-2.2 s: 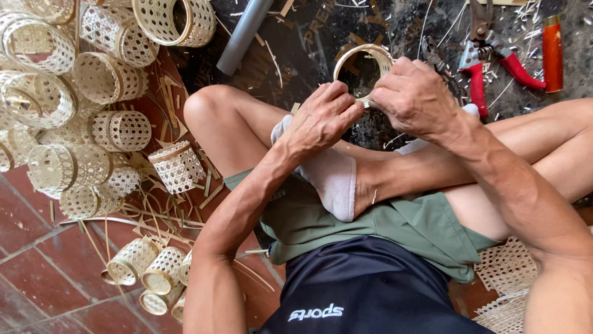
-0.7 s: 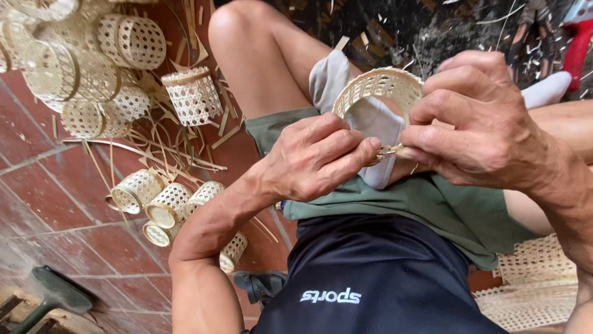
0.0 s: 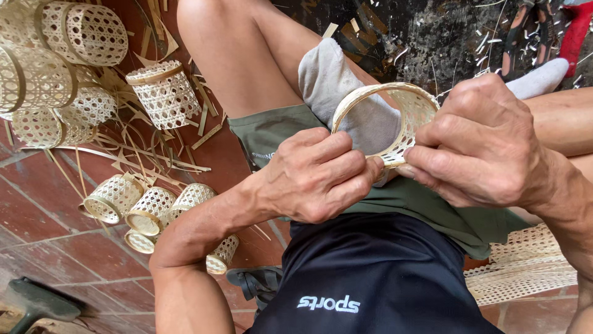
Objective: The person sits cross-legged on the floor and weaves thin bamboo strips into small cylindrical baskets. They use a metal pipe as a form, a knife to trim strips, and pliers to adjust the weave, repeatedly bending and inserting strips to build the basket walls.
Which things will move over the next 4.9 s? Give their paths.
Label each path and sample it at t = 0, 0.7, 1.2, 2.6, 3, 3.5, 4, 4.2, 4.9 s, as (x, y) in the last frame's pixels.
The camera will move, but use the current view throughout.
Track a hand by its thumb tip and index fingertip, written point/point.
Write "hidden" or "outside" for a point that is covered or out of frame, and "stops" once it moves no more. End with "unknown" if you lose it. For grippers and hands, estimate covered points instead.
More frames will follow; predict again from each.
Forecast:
woven bamboo basket with two rims: (386, 127) (396, 100) (394, 149) (388, 170) (384, 145) (385, 141) (393, 140) (397, 147) (401, 140)
left hand: (362, 174)/(375, 161) (369, 145)/(391, 133) (378, 200)/(391, 190) (371, 187)/(361, 173) (348, 167)/(341, 151) (338, 152)/(335, 136) (362, 181)/(355, 152) (372, 199)/(383, 177) (386, 203)/(398, 189)
right hand: (410, 160)/(414, 148) (433, 149)/(420, 125) (433, 125)/(429, 106) (413, 175)/(417, 157) (409, 124)/(417, 113) (439, 147)/(443, 115) (428, 168)/(445, 122) (423, 183)/(441, 150) (432, 200)/(430, 190)

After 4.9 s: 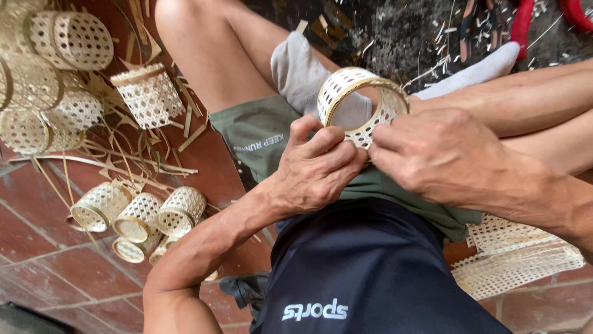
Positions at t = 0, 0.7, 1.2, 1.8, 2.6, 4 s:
woven bamboo basket with two rims: (362, 109) (367, 109) (373, 99) (252, 21) (120, 169) (78, 139)
left hand: (355, 171)/(363, 153) (358, 159)/(367, 146) (375, 151)/(381, 134) (279, 90)/(264, 70) (163, 163)/(155, 161) (150, 120)/(146, 118)
right hand: (396, 163)/(393, 154) (394, 159)/(381, 133) (399, 72)/(414, 70) (390, 13)/(376, 24) (360, 6)/(356, 9) (346, 39)/(341, 32)

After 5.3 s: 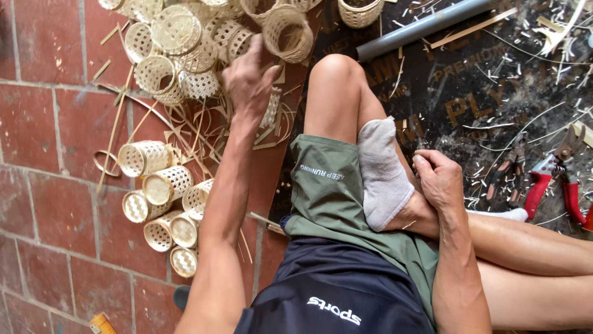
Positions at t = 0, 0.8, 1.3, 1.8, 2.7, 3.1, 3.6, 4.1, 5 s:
woven bamboo basket with two rims: (288, 34) (300, 46) stops
woven bamboo basket with one brown rim: (269, 108) (303, 93) (481, 165) (368, 105) (252, 100) stops
pale woven bamboo basket with an unfinished edge: (184, 36) (184, 36) (184, 36) (184, 36) (289, 57) (344, 68) (455, 152) stops
left hand: (275, 68)/(256, 40) (307, 133)/(281, 74) (467, 148)/(470, 116) (351, 127)/(335, 70) (189, 60)/(171, 49) (319, 98)/(319, 95) (443, 159)/(461, 133) (437, 140)/(434, 133) (449, 131)/(451, 117)
right hand: (418, 157)/(417, 151) (431, 144)/(425, 138) (537, 185)/(528, 156) (469, 142)/(486, 120) (427, 151)/(431, 139) (431, 169)/(433, 169) (481, 159)/(475, 156) (479, 155)/(480, 149) (478, 135)/(492, 130)

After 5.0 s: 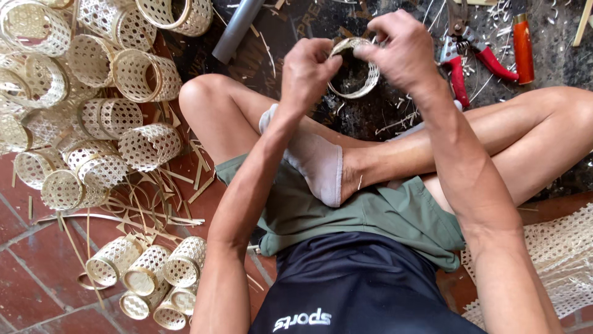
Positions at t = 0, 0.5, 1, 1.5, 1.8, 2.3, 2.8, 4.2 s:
pale woven bamboo basket with an unfinished edge: (353, 69) (349, 70) (350, 74) (353, 86) (355, 90) (357, 92) (357, 93) (347, 70)
left hand: (336, 57)/(330, 43) (328, 52)/(331, 49) (335, 51)/(334, 53) (341, 69)/(338, 63) (344, 72)/(338, 66) (339, 95)/(336, 75) (339, 96)/(335, 75) (290, 21)/(301, 8)
right hand: (361, 45)/(369, 31) (357, 53)/(371, 45) (354, 49)/(367, 53) (359, 60)/(360, 57) (365, 63)/(365, 61) (378, 90)/(382, 85) (377, 95)/(380, 86) outside

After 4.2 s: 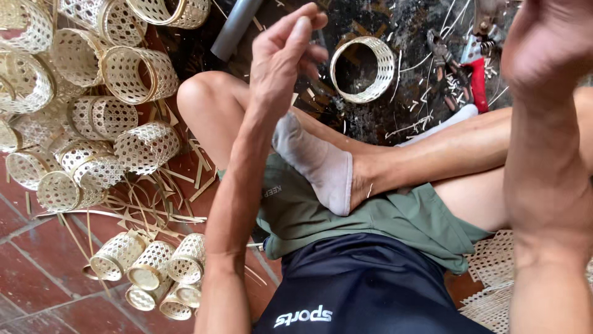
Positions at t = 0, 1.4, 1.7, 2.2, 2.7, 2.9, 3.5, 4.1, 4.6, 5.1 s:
thin bamboo rim strip: hidden (370, 80) (361, 45) stops
left hand: (301, 21)/(314, 4) (355, 136)/(361, 125) (351, 119)/(360, 100) (356, 123)/(365, 102) (358, 120)/(365, 99) (353, 115)/(362, 94) (352, 114)/(357, 97) (351, 116)/(347, 106) (363, 97)/(361, 79) (340, 62)/(344, 44)
right hand: outside (413, 140)/(399, 132) (399, 107)/(391, 98) (397, 110)/(386, 101) (395, 110)/(385, 101) (393, 110)/(384, 101) (387, 108)/(387, 101) (374, 97)/(380, 97) (379, 69)/(394, 64) (380, 50)/(387, 55)

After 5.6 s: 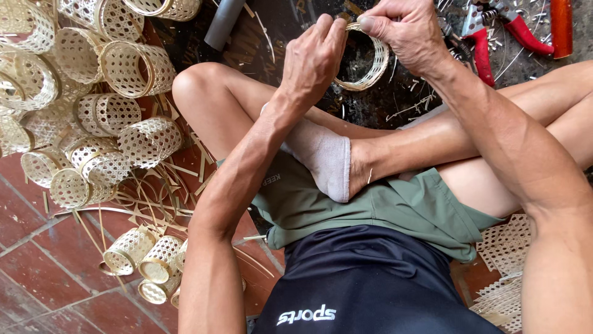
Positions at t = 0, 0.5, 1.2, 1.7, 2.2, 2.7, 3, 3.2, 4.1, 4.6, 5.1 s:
pale woven bamboo basket with an unfinished edge: (359, 58) (358, 53) (324, 150) (329, 169) (342, 151) (366, 66) (376, 87) (377, 87) (386, 98) (367, 52) (352, 42)
thin bamboo rim strip: (356, 26) (355, 24) (319, 115) (328, 150) (341, 140) (364, 40) (382, 61) (412, 72) hidden hidden hidden
left hand: (345, 29)/(341, 23) (351, 88)/(353, 80) (319, 167)/(313, 149) (314, 204)/(320, 186) (321, 200)/(326, 182) (349, 104)/(348, 101) (353, 116)/(358, 106) (356, 117)/(368, 100) (364, 84)/(362, 70) (338, 43)/(336, 37) (328, 48)/(331, 39)
right hand: (359, 23)/(360, 22) (365, 79)/(363, 72) (349, 161)/(351, 149) (350, 194)/(355, 185) (378, 186)/(366, 180) (374, 104)/(377, 97) (390, 107)/(396, 100) (427, 95)/(441, 88) unknown

